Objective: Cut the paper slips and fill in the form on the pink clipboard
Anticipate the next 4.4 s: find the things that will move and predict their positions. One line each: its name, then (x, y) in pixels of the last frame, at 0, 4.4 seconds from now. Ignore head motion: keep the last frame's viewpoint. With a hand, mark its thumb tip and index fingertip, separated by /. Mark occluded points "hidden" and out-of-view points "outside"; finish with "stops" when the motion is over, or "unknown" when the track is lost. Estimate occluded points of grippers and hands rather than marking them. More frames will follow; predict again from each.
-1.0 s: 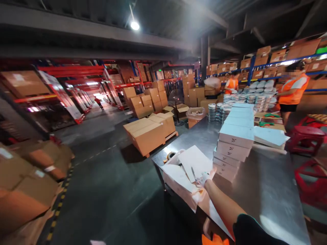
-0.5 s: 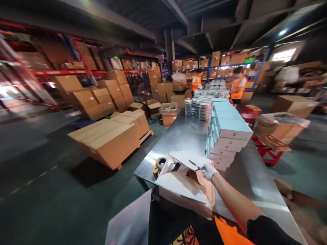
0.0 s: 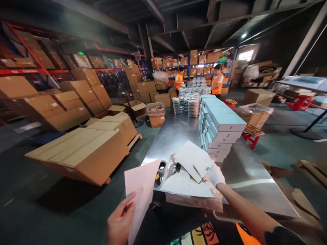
pale pink paper form: (141, 191) (208, 186)
white paper sheet: (193, 160) (204, 149)
left hand: (135, 202)/(134, 196) (191, 172)/(187, 176)
right hand: (203, 168)/(203, 163) (217, 151)/(215, 158)

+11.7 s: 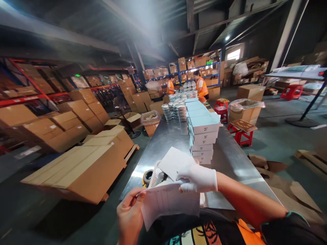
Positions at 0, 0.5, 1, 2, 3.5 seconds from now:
pale pink paper form: (169, 201) (164, 204) (165, 196) (169, 193) (174, 195)
left hand: (145, 190)/(143, 192) (154, 195)/(155, 196) (144, 189)/(141, 192) (138, 185)/(134, 183) (171, 184)/(172, 189)

